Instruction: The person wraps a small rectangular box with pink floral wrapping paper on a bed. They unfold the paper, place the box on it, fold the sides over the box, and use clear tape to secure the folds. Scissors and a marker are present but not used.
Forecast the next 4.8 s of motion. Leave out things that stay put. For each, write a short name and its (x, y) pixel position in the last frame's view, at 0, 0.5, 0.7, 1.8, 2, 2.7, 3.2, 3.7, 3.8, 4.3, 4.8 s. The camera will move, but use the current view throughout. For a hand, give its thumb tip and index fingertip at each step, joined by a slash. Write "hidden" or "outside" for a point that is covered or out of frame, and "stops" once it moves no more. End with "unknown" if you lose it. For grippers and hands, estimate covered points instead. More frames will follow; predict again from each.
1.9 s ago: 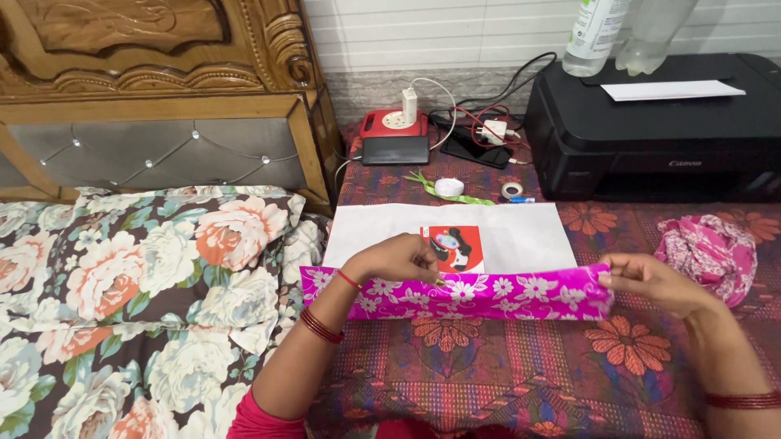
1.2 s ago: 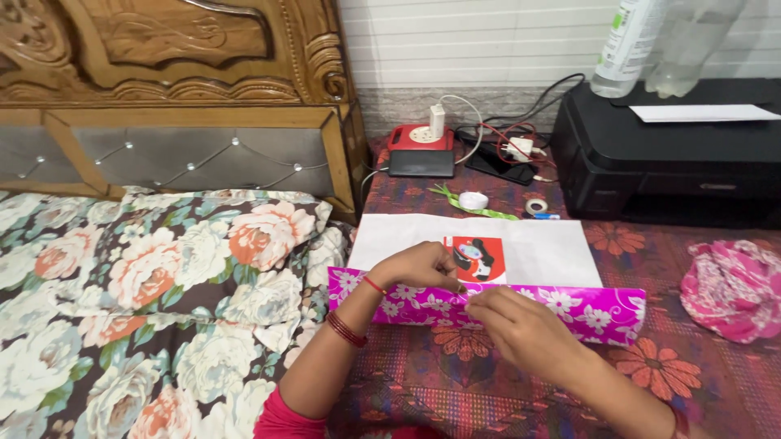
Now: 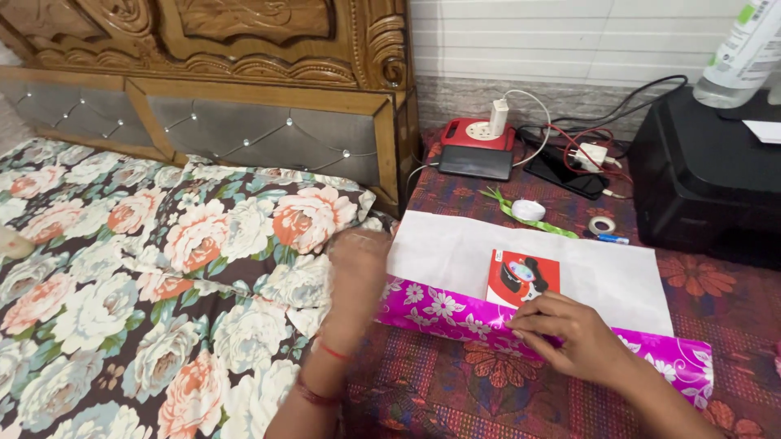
left hand: (379, 252)/(387, 246) (519, 348)/(512, 328) (521, 347)/(509, 335) (526, 335)/(506, 331) (526, 335)/(506, 333) (520, 329)/(514, 320) (502, 309)/(510, 286) (476, 230)/(485, 226) (469, 223)/(474, 222) (418, 228)/(420, 228) (355, 213)/(356, 216)
right hand: (522, 336)/(512, 325) (549, 273)/(539, 262) (541, 237)/(534, 226) (511, 243)/(510, 230) (508, 237)/(515, 231) (527, 315)/(511, 224) (521, 327)/(525, 223) (519, 332)/(523, 235) (519, 332)/(523, 236) (519, 333)/(513, 250) (520, 329)/(516, 255)

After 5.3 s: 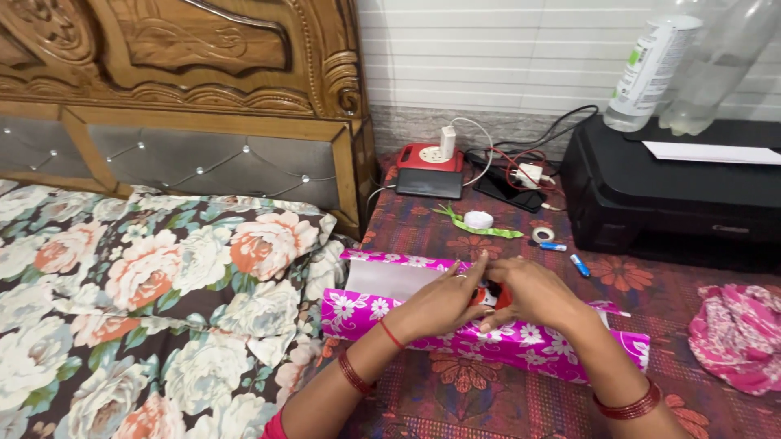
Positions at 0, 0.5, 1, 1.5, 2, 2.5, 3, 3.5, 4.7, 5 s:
left hand: (487, 312)/(480, 251) (485, 316)/(487, 278) (482, 317)/(486, 279) (483, 316)/(488, 280) (488, 318)/(493, 281) (484, 318)/(489, 284) (470, 298)/(473, 272) (469, 328)/(470, 305) (471, 325)/(486, 283) (483, 306)/(487, 277)
right hand: (487, 334)/(482, 273) (565, 298)/(558, 264) (613, 302)/(606, 288) (597, 307)/(594, 285) (638, 298)/(636, 279) (480, 344)/(476, 255) (483, 343)/(483, 250) (484, 337)/(480, 257) (488, 340)/(497, 323) (488, 335)/(495, 328)

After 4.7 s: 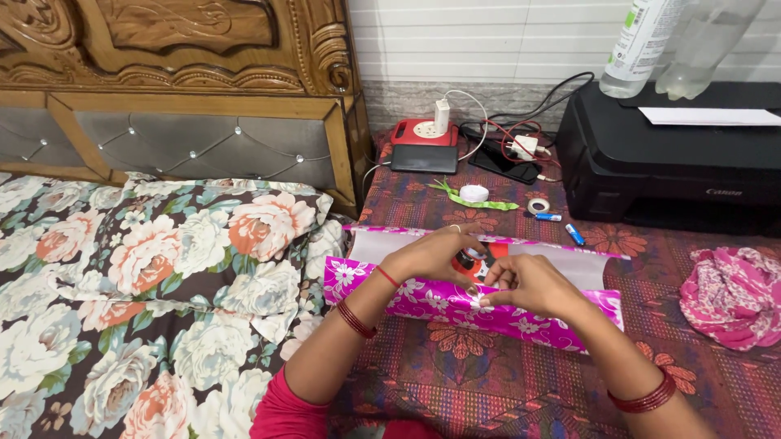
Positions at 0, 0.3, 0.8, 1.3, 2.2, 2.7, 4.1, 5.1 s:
small red and white box: (477, 261) (479, 262) (486, 259) (493, 253) (479, 262) (476, 259) (484, 261) (489, 266)
left hand: (468, 293)/(482, 251) (480, 274)/(483, 246) (478, 242)/(480, 236) (477, 240)/(481, 236) (468, 256)/(477, 247) (473, 285)/(478, 235) (463, 284)/(475, 248) (467, 298)/(480, 248)
right hand: (485, 306)/(494, 290) (485, 301)/(492, 295) (482, 292)/(494, 289) (486, 287)/(497, 285) (484, 291)/(493, 283) (485, 286)/(499, 278) (515, 257)/(496, 216) (542, 245)/(540, 228)

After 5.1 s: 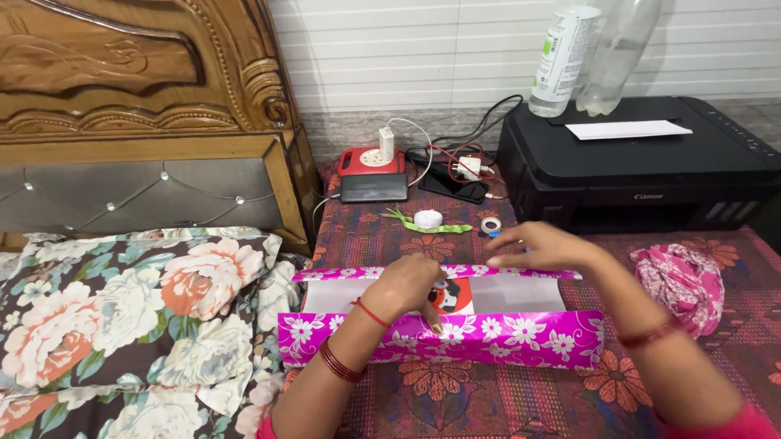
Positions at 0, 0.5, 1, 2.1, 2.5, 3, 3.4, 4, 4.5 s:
left hand: (432, 332)/(439, 278) (430, 336)/(436, 281) (430, 336)/(436, 282) (430, 334)/(438, 278) (429, 334)/(434, 280) (427, 331)/(434, 284) (429, 323)/(439, 282) (400, 287)/(410, 261) (329, 264)/(335, 252)
right hand: (496, 269)/(493, 251) (477, 278)/(472, 268) (490, 293)/(482, 258) (567, 273)/(569, 263) (593, 247)/(596, 239) (456, 316)/(447, 273) (441, 328)/(440, 274) (446, 329)/(436, 277) (449, 327)/(437, 278)

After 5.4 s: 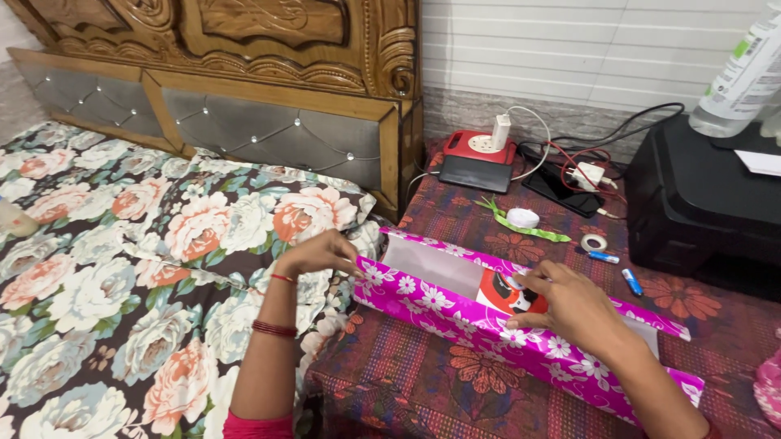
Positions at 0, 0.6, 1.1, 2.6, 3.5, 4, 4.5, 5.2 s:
small red and white box: (510, 294) (514, 297) (514, 296) (526, 300) stops
roll of clear tape: (593, 243) (593, 243) (593, 243) (591, 237) (582, 274) (687, 294) (681, 299) (679, 292)
small blue and white cutter: (603, 256) (603, 256) (603, 256) (595, 246) (587, 297) (685, 307) (678, 309) (676, 306)
left hand: (358, 274)/(361, 272) (502, 338)/(524, 255) (500, 331)/(525, 278) (504, 316)/(509, 289) (503, 324)/(519, 286) (505, 331)/(521, 288) (503, 329)/(522, 284) (502, 324)/(520, 286)
right hand: (512, 328)/(516, 277) (514, 331)/(522, 277) (515, 326)/(538, 276) (597, 256)/(594, 240) (586, 310)/(587, 283) (687, 318)/(689, 296) (686, 319)/(684, 297) (669, 281)/(676, 263)

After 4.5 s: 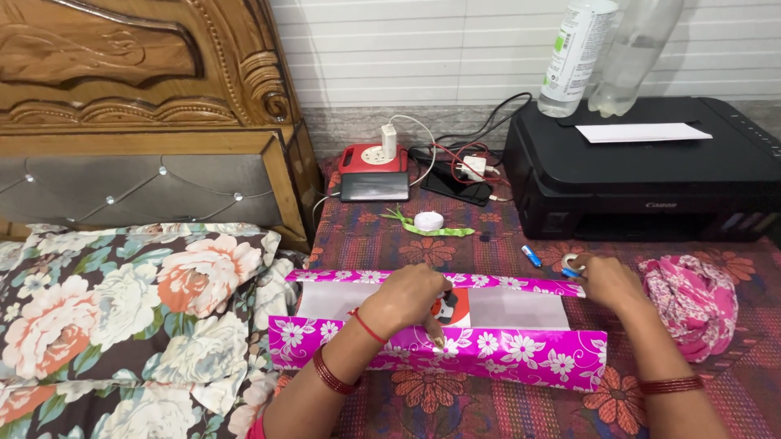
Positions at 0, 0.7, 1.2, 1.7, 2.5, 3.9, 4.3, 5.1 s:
pink floral wrapping paper: (437, 330) (443, 330) (443, 328) (421, 302) (443, 330) (433, 334) stops
small red and white box: (449, 307) (451, 306) (451, 304) (453, 307) (452, 306) (431, 306) stops
black smartphone: (375, 187) (375, 187) (375, 187) (365, 187) (486, 197) (458, 318) (457, 321) (459, 328)
left hand: (434, 344)/(441, 292) (432, 338)/(440, 294) (436, 317)/(438, 295) (436, 325)/(444, 306) (437, 339)/(444, 292) (429, 336)/(444, 257) (425, 326)/(446, 256) (427, 323)/(444, 258)
right hand: (579, 279)/(573, 260) (558, 254)/(559, 236) (426, 227)/(421, 210) (395, 206)/(388, 170) (495, 258)/(515, 212) (438, 354)/(494, 306) (428, 357)/(494, 311) (428, 379)/(500, 311)

